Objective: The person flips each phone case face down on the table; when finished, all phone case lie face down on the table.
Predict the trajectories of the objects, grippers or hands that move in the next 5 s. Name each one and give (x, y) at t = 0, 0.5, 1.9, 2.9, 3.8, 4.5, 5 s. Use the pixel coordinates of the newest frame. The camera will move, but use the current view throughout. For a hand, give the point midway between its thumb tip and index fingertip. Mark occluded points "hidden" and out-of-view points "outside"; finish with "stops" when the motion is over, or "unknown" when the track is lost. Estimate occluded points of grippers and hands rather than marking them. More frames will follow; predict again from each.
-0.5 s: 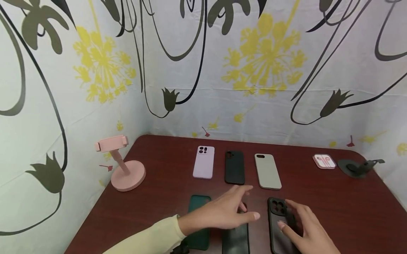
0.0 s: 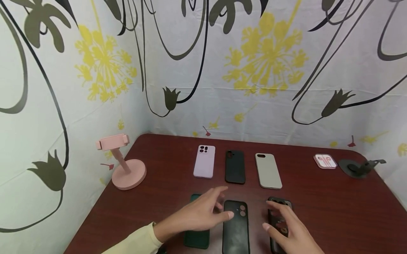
black phone case: (236, 229) (236, 229) (248, 227) (235, 223) (239, 220) stops
left hand: (234, 200) (231, 213) (249, 214) (239, 213) (235, 216) (234, 212) (218, 197)
right hand: (268, 213) (254, 217) (266, 208) (248, 216) (251, 214) (248, 215) (234, 209)

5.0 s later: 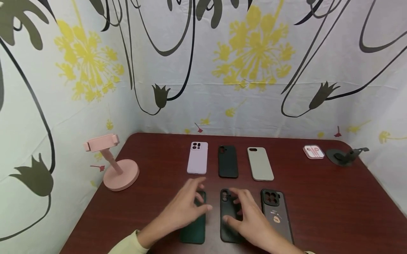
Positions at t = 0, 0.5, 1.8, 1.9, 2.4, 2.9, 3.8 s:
left hand: (213, 193) (187, 198) (200, 203) (201, 203) (203, 203) (197, 202) (187, 205)
right hand: (229, 203) (210, 208) (215, 202) (215, 202) (209, 201) (201, 207) (202, 203)

